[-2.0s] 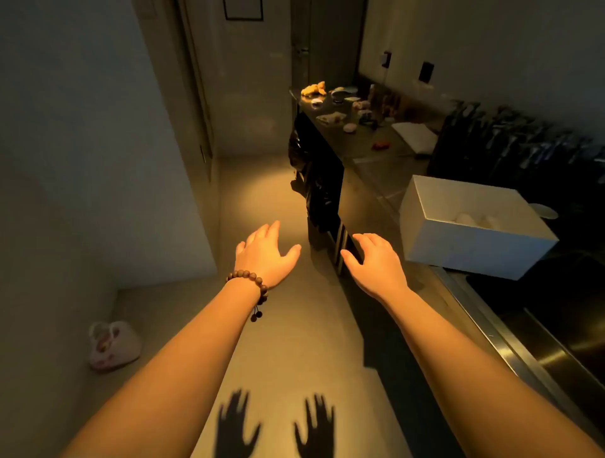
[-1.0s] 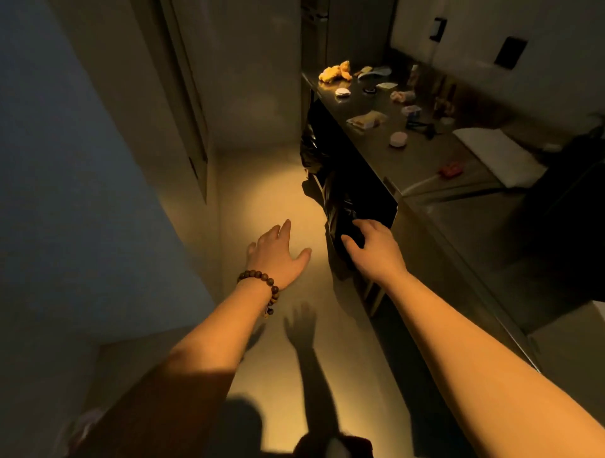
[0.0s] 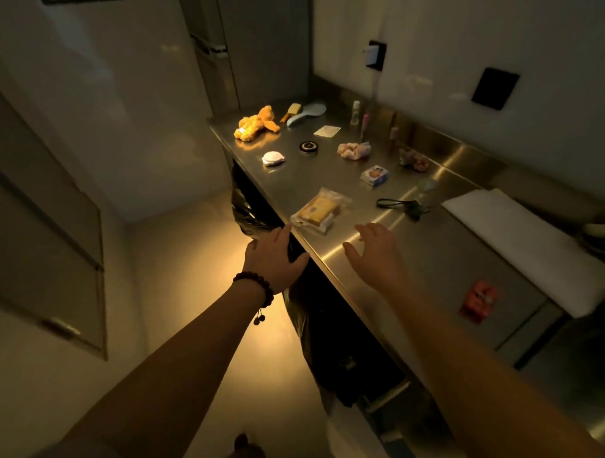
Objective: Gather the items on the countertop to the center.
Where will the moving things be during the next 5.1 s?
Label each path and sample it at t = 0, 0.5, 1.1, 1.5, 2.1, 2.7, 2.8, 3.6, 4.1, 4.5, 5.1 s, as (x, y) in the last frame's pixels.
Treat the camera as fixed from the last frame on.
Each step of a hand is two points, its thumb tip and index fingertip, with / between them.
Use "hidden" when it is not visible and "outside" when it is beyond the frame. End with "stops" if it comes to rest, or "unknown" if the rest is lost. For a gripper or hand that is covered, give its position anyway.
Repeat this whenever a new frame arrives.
round pink compact: (273, 158) (273, 158) (273, 158) (273, 158) (273, 158) (287, 164) (296, 168) (373, 180) stops
yellow item in clear packet: (320, 210) (320, 210) (320, 210) (320, 210) (320, 210) (318, 198) (322, 196) (389, 192) stops
left hand: (307, 251)/(290, 222) (309, 188)/(306, 168) (314, 168)/(320, 153) (303, 178)/(312, 162) (281, 166)/(288, 149) (282, 181)/(295, 161) (287, 185)/(303, 165) (359, 197)/(380, 176) (347, 167)/(360, 144) (314, 148)/(317, 128) (322, 149)/(329, 140)
right hand: (346, 241)/(357, 225) (339, 188)/(353, 182) (335, 175)/(353, 172) (326, 186)/(345, 185) (290, 196)/(325, 188) (297, 192)/(323, 190) (301, 189)/(328, 189) (371, 189)/(396, 193) (361, 160)/(383, 158) (326, 142)/(344, 131) (346, 151)/(352, 145)

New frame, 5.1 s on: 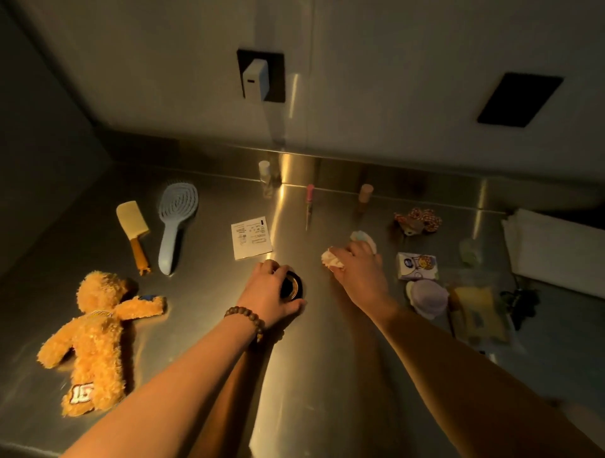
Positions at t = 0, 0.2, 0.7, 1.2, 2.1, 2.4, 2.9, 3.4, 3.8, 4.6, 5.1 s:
orange teddy bear: (97, 340) (97, 340) (97, 340) (97, 340) (97, 340) (97, 340) (97, 340) (43, 312) (88, 286) (138, 242) (310, 249)
blue hairbrush: (174, 220) (174, 220) (174, 220) (174, 220) (174, 220) (174, 220) (174, 220) (171, 213) (178, 214) (229, 188) (436, 230)
yellow comb with orange handle: (134, 234) (134, 234) (134, 234) (134, 234) (134, 234) (134, 234) (134, 234) (130, 231) (146, 232) (180, 202) (380, 229)
round black compact with gold ring: (286, 286) (341, 254) (451, 234) (446, 242) (440, 245) (440, 245) (440, 245) (440, 245) (440, 245) (440, 245) hidden
pale pink scrunchie: (347, 252) (394, 231) (500, 223) (482, 228) (490, 227) stops
left hand: (306, 297)/(290, 263) (354, 266)/(342, 230) (463, 250)/(452, 220) (453, 256)/(451, 226) (391, 247)/(374, 212) (287, 279)/(255, 245) (133, 321)/(87, 287) (69, 316)/(24, 272) (84, 283)/(76, 256) (128, 249)/(126, 229) (312, 268)/(315, 240)
right hand: (333, 266)/(331, 248) (380, 247)/(379, 227) (493, 230)/(495, 215) (476, 230)/(480, 215) (432, 242)/(440, 213) (336, 269)/(337, 236) (160, 301)/(168, 268) (115, 264)/(149, 238) (156, 253)/(168, 244) (193, 245)/(196, 234) (385, 286)/(397, 275)

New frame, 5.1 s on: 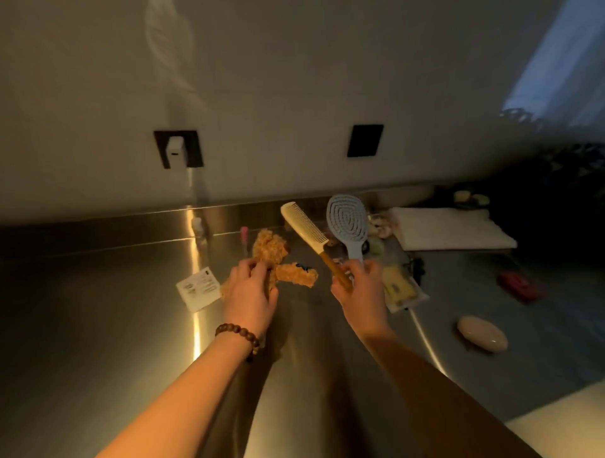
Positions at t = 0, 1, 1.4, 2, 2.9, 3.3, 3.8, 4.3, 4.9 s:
orange teddy bear: (265, 276) (364, 254) (375, 250) stops
blue hairbrush: (350, 231) (410, 226) stops
yellow comb with orange handle: (315, 241) (395, 232) (400, 236) stops
pink oval case: (482, 333) (482, 333) (482, 333) (480, 338) (432, 280) stops
red packet: (519, 285) (519, 285) (519, 285) (514, 285) (442, 257) (440, 256) (445, 257) stops
left hand: (275, 286)/(271, 263) (393, 252)/(381, 237) (417, 253)/(401, 236) (507, 355)/(488, 312) (457, 287)/(435, 267) (453, 282)/(429, 259) (454, 269)/(426, 251) (386, 300)/(347, 288) (230, 309)/(193, 292)
right hand: (332, 280)/(337, 268) (416, 256)/(419, 250) (433, 253)/(432, 238) (512, 291)/(518, 274) (447, 257)/(448, 257) (452, 259)/(443, 248) (459, 260)/(451, 245) (408, 284)/(392, 269) (254, 299)/(251, 278)

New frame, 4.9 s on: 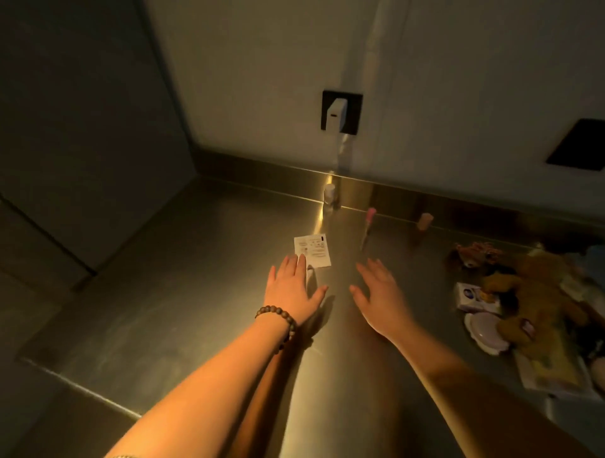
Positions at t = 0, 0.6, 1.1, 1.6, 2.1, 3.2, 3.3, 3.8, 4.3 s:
white printed sachet: (313, 250) (311, 255) (381, 265) (406, 243) (441, 222) (581, 247) (579, 241) (539, 226) (476, 228)
lip gloss with bright pink cap: (369, 223) (369, 223) (369, 223) (368, 214) (402, 204) (528, 237) stops
peach lipstick tube: (423, 226) (423, 226) (423, 226) hidden hidden hidden hidden (602, 227) (544, 231)
left hand: (326, 281)/(302, 250) (312, 267)/(304, 238) (368, 237)/(351, 210) (375, 218)/(373, 215) (409, 213)/(404, 206) (536, 244)/(525, 226) (550, 226)/(531, 207) (550, 213)/(544, 211) (489, 216)/(485, 215)
right hand: (352, 282)/(358, 260) (307, 251)/(314, 227) (398, 249)/(396, 251) (416, 223)/(415, 222) (464, 208)/(463, 208) outside outside outside (549, 230)/(550, 222)

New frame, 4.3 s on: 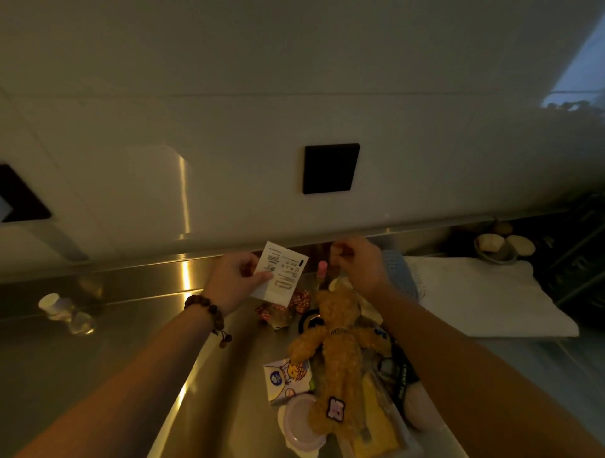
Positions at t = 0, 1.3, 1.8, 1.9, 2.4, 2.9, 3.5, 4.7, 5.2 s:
white printed sachet: (279, 273) (388, 296) (359, 309) (383, 309) stops
small clear bottle with white cap: (66, 314) (66, 314) (66, 314) (66, 314) (66, 314) (76, 304) (321, 290) (479, 341) (479, 341)
left hand: (270, 271)/(267, 270) (326, 291)/(323, 275) (245, 329)/(235, 294) (213, 339)/(199, 303) (42, 363)/outside (70, 332)/(63, 311) (320, 328)/(307, 291) (481, 370)/(449, 331) (533, 439)/(490, 382)
right hand: (336, 257)/(334, 250) (393, 290)/(398, 286) (344, 288)/(347, 278) (293, 300)/(297, 283) (45, 331)/(53, 295) (53, 301)/(53, 291) (325, 285)/(322, 269) (499, 345)/(506, 314) outside

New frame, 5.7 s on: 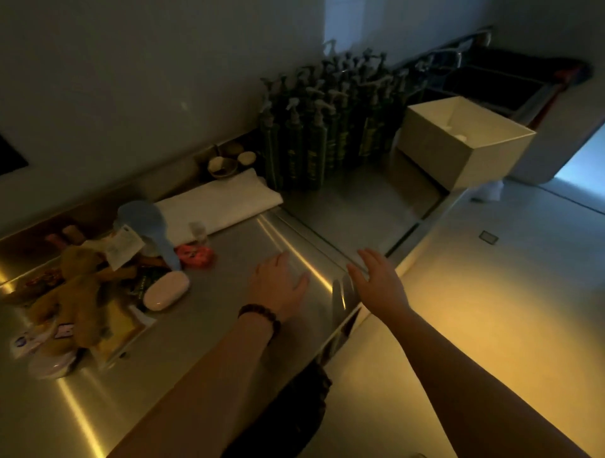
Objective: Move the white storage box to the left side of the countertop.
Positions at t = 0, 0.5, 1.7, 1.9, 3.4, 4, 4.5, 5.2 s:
white storage box: (463, 142) (463, 142) (463, 142) (463, 142) (464, 142) (462, 142) (470, 157) (452, 342)
left hand: (306, 271)/(283, 251) (455, 204)/(424, 191) (442, 99)/(415, 97) (455, 100)/(428, 104) (470, 142)/(445, 139) (465, 144)/(441, 143) (491, 161)/(472, 164) (534, 421)/outside
right hand: (348, 262)/(358, 245) (505, 196)/(507, 182) (445, 98)/(435, 87) (446, 102)/(432, 94) (467, 114)/(450, 103) (471, 114)/(451, 98) (463, 123)/(440, 108) (423, 268)/(367, 249)

